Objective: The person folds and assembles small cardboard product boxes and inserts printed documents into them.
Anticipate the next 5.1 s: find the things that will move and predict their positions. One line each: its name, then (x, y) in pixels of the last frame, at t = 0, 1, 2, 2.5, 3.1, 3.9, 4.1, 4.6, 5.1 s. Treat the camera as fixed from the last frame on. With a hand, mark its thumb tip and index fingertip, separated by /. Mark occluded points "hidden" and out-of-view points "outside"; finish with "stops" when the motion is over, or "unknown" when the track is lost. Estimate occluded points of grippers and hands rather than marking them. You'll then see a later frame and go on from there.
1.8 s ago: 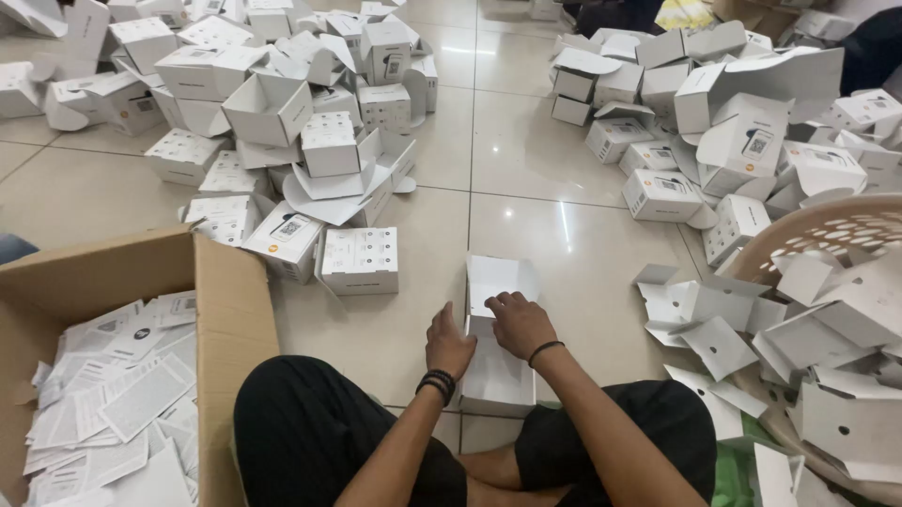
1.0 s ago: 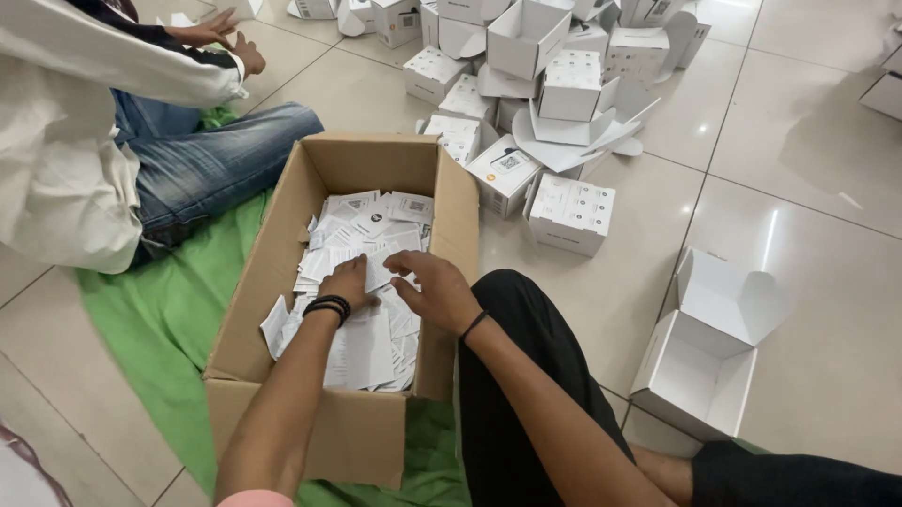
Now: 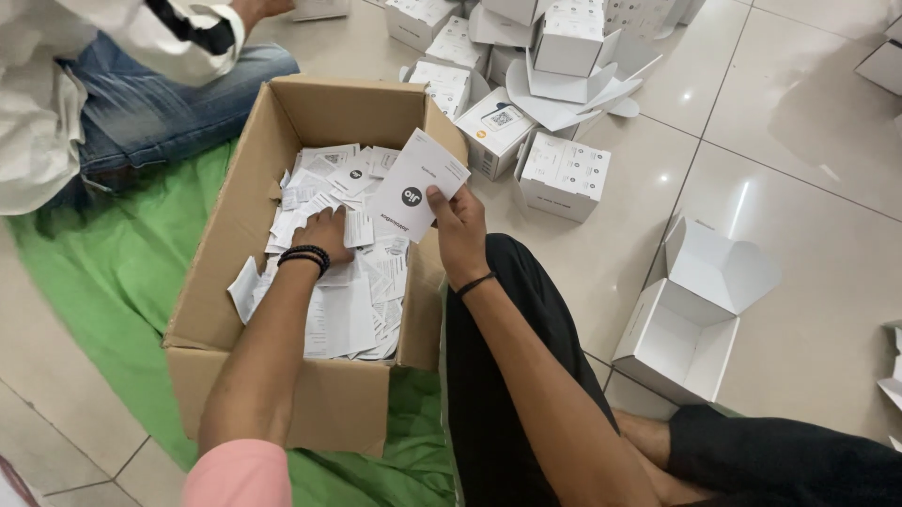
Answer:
Jio leaflet: (417, 187) (404, 206) (400, 213) (447, 203) (687, 288) (654, 339) stops
small white sachet: hidden hidden hidden (356, 154) (673, 281) (641, 341) stops
left hand: (347, 254)/(341, 205) (291, 217)/(297, 215) (286, 242)/(287, 227) (366, 157)/(360, 171) (656, 254)/(639, 261) outside outside outside outside
right hand: (433, 186)/(422, 183) (419, 197)/(414, 188) (412, 205)/(404, 197) (464, 202)/(464, 183) (691, 272)/(696, 262) (894, 464)/outside outside outside outside

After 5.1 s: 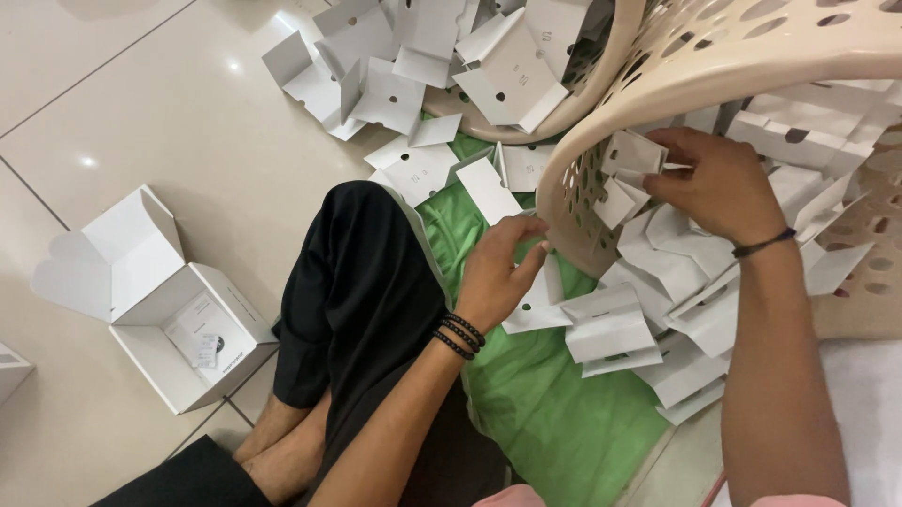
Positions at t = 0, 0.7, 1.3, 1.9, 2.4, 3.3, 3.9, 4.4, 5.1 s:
slotted white cardboard insert: (631, 169) (622, 214) (611, 241) (590, 308) stops
slotted white cardboard insert: hidden hidden (710, 231) (636, 221) (300, 267) (203, 317) (208, 341) stops
white cardboard insert with round holes: (388, 97) (388, 97) (388, 97) (388, 97) (388, 97) (388, 97) (388, 97) (285, 78) (109, 319)
left hand: (544, 247)/(541, 227) (608, 233)/(603, 229) (595, 235)/(594, 236) (598, 283)/(608, 274) (289, 313)/(244, 274) (156, 326)/(149, 309) (308, 190)/(304, 181) (210, 204)/(174, 169) (115, 393)/outside
right hand: (640, 186)/(656, 141) (671, 190)/(667, 188) (707, 203)/(711, 195) (767, 201)/(714, 210) (354, 267)/(369, 253) (214, 290)/(217, 262) (394, 143)/(392, 135) (312, 91)/(321, 83) (41, 243)/(61, 267)

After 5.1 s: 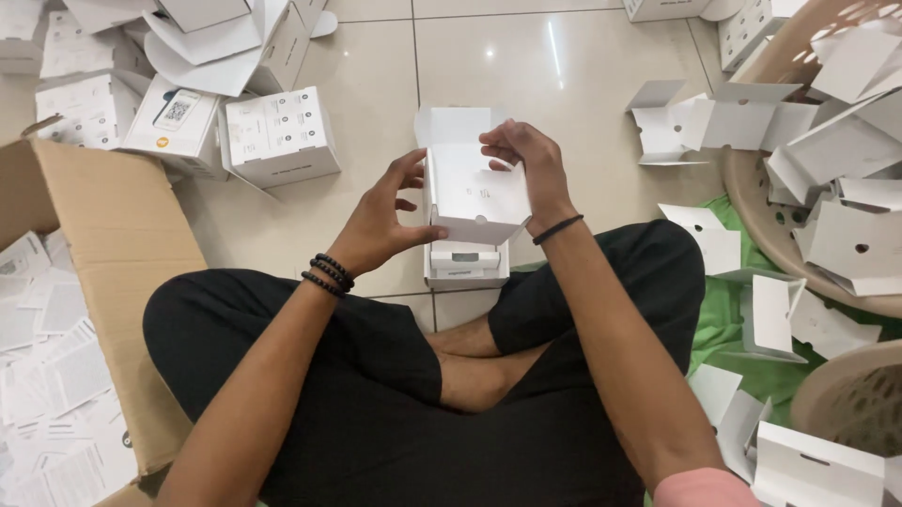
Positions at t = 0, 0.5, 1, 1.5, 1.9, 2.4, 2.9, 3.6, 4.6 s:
white product box: (465, 253) (465, 253) (465, 253) (442, 225) (446, 224) (425, 216) (416, 200) (439, 166) (466, 189)
white cardboard insert with round holes: (476, 190) (473, 230) (467, 239) (457, 239) (457, 238) (432, 230) (426, 213) (440, 175) hidden
left hand: (448, 237)/(422, 149) (444, 266)/(438, 193) (445, 257)/(440, 215) (464, 268)/(458, 209) (462, 268)/(458, 210) (463, 277)/(455, 224) (435, 227)/(438, 204) (347, 89)/(384, 104) (440, 163)/(435, 155)
right hand: (512, 119)/(492, 140) (484, 189)/(484, 192) (482, 197)/(483, 193) (484, 254)/(470, 197) (485, 258)/(466, 204) (473, 259)/(470, 193) (468, 267)/(463, 216) (496, 87)/(475, 102) (487, 164)/(491, 157)

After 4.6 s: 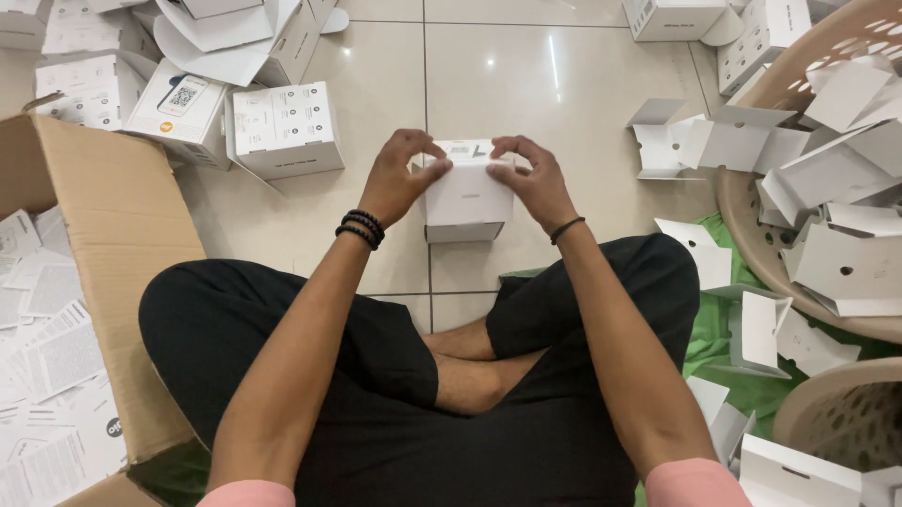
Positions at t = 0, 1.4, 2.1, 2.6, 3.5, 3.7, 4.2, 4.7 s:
white product box: (467, 190) (473, 196) (471, 172) (475, 170) hidden hidden hidden hidden
left hand: (444, 163)/(437, 155) (428, 150)/(427, 168) (440, 206)/(434, 169) (406, 216)/(393, 172) (399, 235)/(392, 160) (420, 211)/(407, 172) (612, 132)/(608, 116) (662, 70)/(675, 12)
right hand: (491, 166)/(494, 158) (524, 160)/(525, 139) (489, 210)/(511, 151) (476, 233)/(476, 219) (454, 136)/(456, 104) (506, 171)/(512, 139) (617, 108)/(629, 98) (610, 141)/(616, 134)

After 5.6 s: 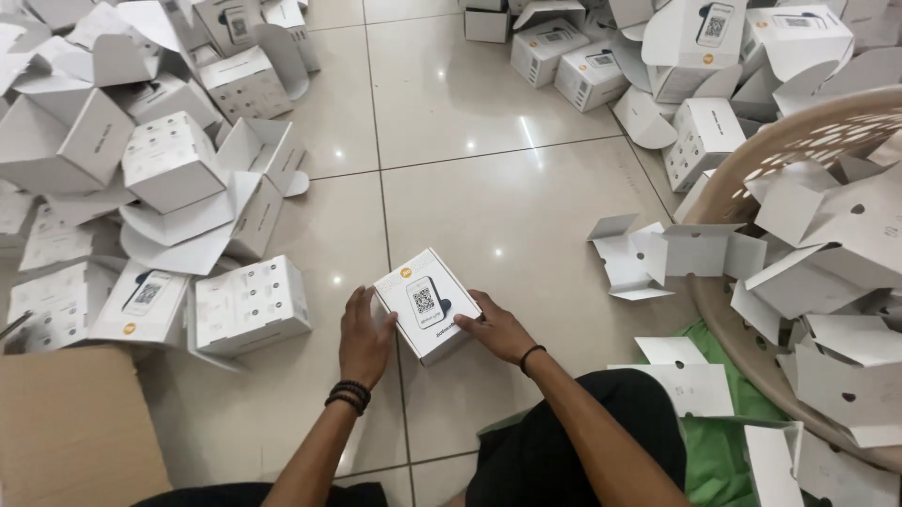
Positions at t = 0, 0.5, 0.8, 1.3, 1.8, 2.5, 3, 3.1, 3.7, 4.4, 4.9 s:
white product box: (427, 303) (426, 311) (435, 337) (428, 338) (435, 330) (444, 334) (432, 334) stops
white cardboard insert with round holes: hidden hidden hidden hidden (443, 328) (442, 342) (442, 317) (457, 304) (521, 275) (510, 280) (520, 272)
slotted white cardboard insert: hidden hidden hidden hidden hidden hidden (436, 370) (436, 370) (440, 350) (414, 295) (422, 332)
left hand: (396, 315)/(380, 289) (396, 314)/(401, 309) (408, 328)/(417, 329) (392, 329)/(409, 329) (395, 335)/(410, 343) (409, 363)/(407, 362) (388, 348)/(386, 338) (397, 342)/(397, 336) (424, 326)/(432, 316) (391, 281)/(391, 257) (410, 311)/(419, 290)
right hand: (455, 316)/(466, 289) (447, 364)/(467, 295) (466, 376)/(432, 338) (449, 392)/(446, 372) (465, 220)/(449, 204) (438, 381)/(427, 319) (444, 344)/(440, 300) (455, 327)/(451, 286) (515, 283)/(504, 259) (504, 292)/(500, 262) (507, 282)/(507, 256)

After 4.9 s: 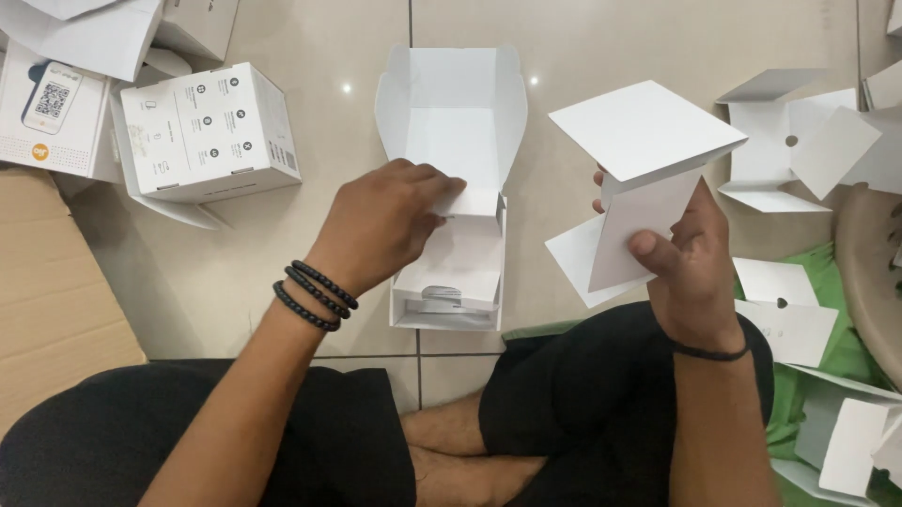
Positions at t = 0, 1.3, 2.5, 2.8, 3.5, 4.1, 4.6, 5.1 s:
white cardboard insert with round holes: (643, 190) (444, 258) (465, 272) (462, 284) stops
slotted white cardboard insert: (454, 253) (435, 318) hidden hidden hidden hidden hidden hidden
small white sachet: hidden hidden hidden hidden hidden hidden (142, 365) (445, 329)
left hand: (439, 219)/(458, 184) (413, 299)/(409, 187) (429, 270)/(455, 212) (271, 342)/(238, 261) outside outside (18, 444)/(13, 426) (387, 174)/(365, 141)
right hand: (639, 237)/(632, 157) (452, 304)/(446, 241) (486, 324)/(465, 240) (321, 325)/(290, 268) outside outside (43, 462)/(42, 415) (518, 222)/(524, 198)

